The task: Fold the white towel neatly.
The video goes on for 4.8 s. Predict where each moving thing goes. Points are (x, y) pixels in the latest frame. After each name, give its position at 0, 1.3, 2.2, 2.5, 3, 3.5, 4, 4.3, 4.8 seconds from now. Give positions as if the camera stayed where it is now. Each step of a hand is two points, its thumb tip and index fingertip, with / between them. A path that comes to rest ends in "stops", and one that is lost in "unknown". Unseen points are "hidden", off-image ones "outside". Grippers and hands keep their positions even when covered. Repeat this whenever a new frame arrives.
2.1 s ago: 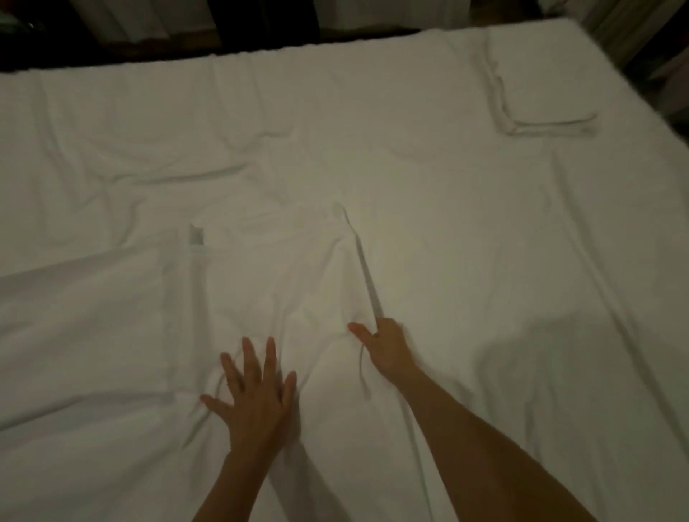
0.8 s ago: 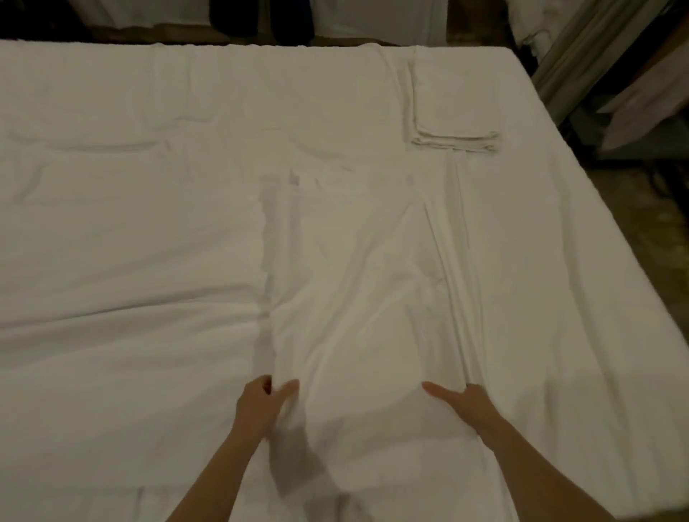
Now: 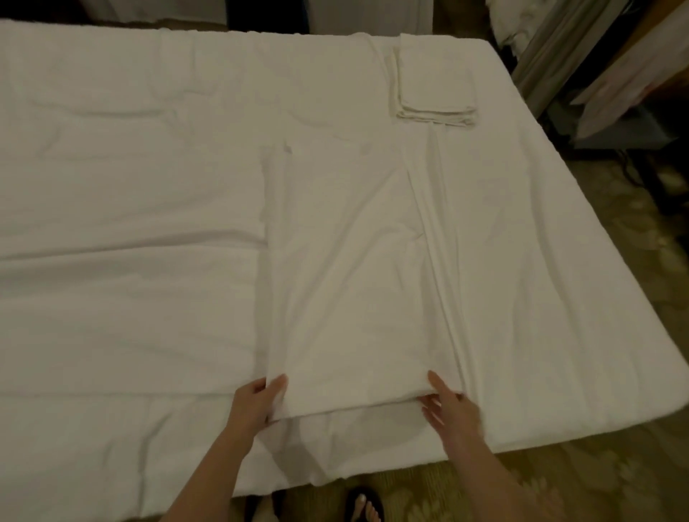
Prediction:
large white towel: (210, 274) (98, 299) (122, 308) (149, 305) hidden hidden hidden hidden hidden
left hand: (284, 380)/(282, 388) (72, 423)/(78, 428) (262, 412)/(268, 413) (303, 403)/(302, 403) (287, 437)/(300, 467) outside unknown
right hand: (422, 374)/(426, 380) (225, 394)/(239, 392) (283, 409)/(280, 412) (372, 387)/(374, 388) (388, 424)/(381, 433) (208, 142)/(280, 148) unknown

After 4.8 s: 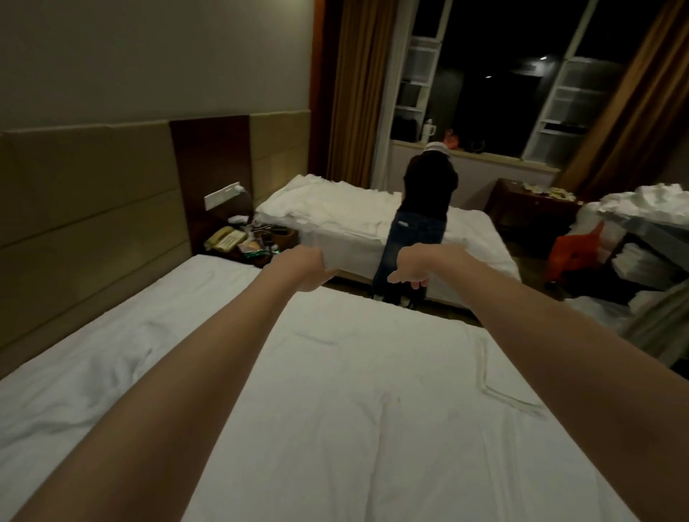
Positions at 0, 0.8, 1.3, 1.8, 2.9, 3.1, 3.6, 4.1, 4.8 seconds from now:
large white towel: (285, 447) (285, 447) (285, 447) (285, 447) (150, 388) (144, 385) (133, 384) (139, 393) (169, 417)
left hand: (333, 266)/(313, 281) (133, 276)/(127, 275) (80, 296)/(82, 281) (55, 294)/(61, 282) (74, 379)/(76, 373) (52, 335)/(54, 327) (50, 402)/(39, 413) (8, 397)/outside (31, 458)/(27, 463)
right hand: (388, 278)/(408, 287) (164, 295)/(190, 291) (125, 288)/(142, 271) (81, 303)/(101, 289) (99, 338)/(104, 338) (82, 318)/(98, 319) (64, 401)/(45, 423) (62, 417)/(82, 423) (132, 492)/(129, 510)

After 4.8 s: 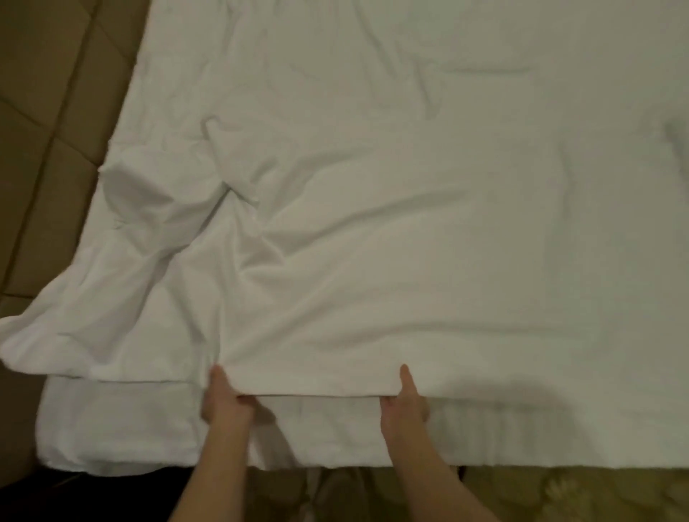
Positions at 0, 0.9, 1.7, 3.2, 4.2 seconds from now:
large white towel: (388, 264) (530, 274) (609, 282) (620, 257) (415, 263)
left hand: (223, 365)/(221, 370) (457, 372)/(439, 387) (669, 420)/outside outside (565, 335)/(535, 332)
right hand: (400, 362)/(400, 374) (601, 385)/(590, 388) outside outside (602, 371)/(586, 421)

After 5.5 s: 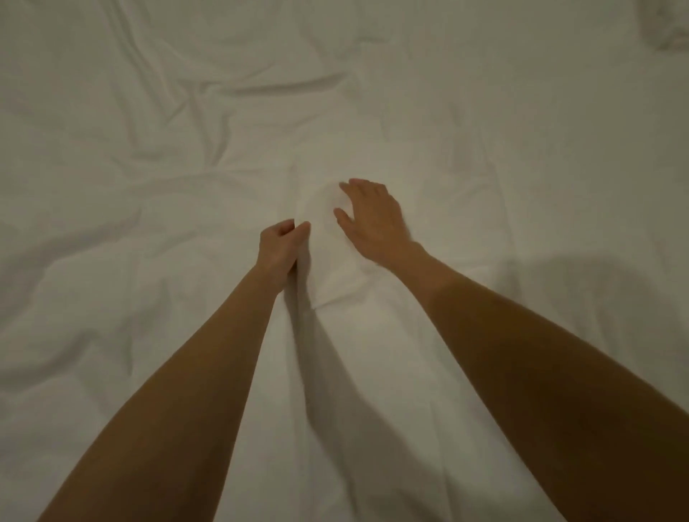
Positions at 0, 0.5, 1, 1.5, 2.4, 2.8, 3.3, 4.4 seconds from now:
large white towel: (248, 344) (272, 350) (262, 351) (283, 351) (335, 326) (339, 311) (332, 312) (355, 354)
left hand: (310, 227)/(315, 229) (312, 232)/(315, 230) (330, 327)/(322, 328) (330, 295)/(323, 294) (545, 308)/(515, 271) (560, 330)/(528, 288) (563, 430)/(532, 375) (599, 211)/(567, 180)
right hand: (338, 207)/(345, 181) (292, 190)/(314, 185) (293, 181)/(298, 169) (479, 231)/(507, 241) (600, 253)/(599, 257) (619, 350)/(600, 346) (649, 388)/(647, 382) (594, 136)/(608, 139)

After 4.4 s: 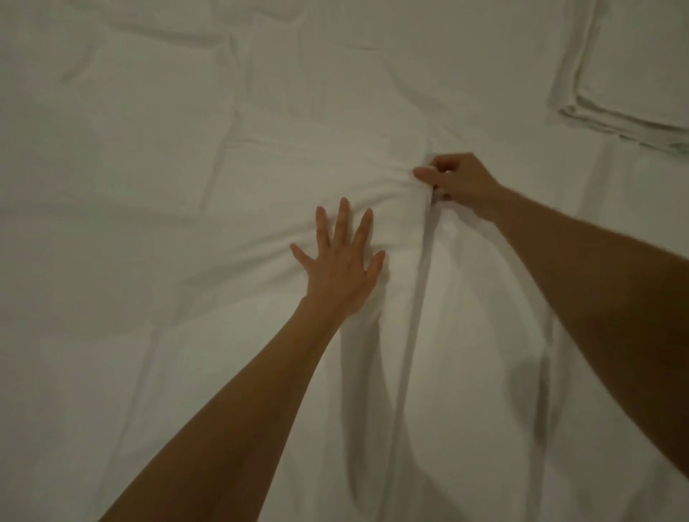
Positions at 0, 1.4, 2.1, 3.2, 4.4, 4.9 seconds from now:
large white towel: (199, 323) (253, 293) (219, 265) (219, 265) (136, 254) (105, 234)
left hand: (381, 249)/(367, 207) (486, 404)/(482, 351) (240, 374)/(241, 317) outside outside outside
right hand: (414, 172)/(426, 180) (506, 396)/(501, 391) (393, 379)/(422, 329) outside outside outside

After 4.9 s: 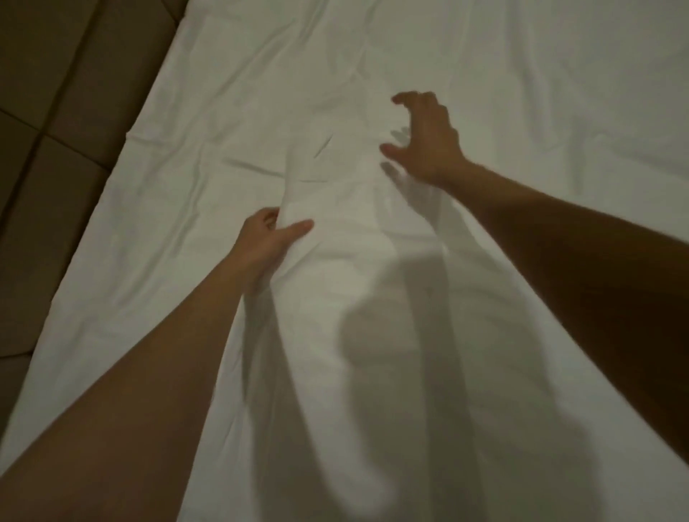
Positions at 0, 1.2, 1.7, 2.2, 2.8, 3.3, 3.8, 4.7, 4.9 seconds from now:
large white towel: (495, 350) (595, 436) (687, 475) outside outside outside (580, 406) (683, 484) (688, 482)
left hand: (312, 222)/(290, 213) outside/(304, 516) outside outside outside outside outside/(677, 517) outside outside
right hand: (383, 144)/(395, 103) outside outside outside outside outside outside outside outside

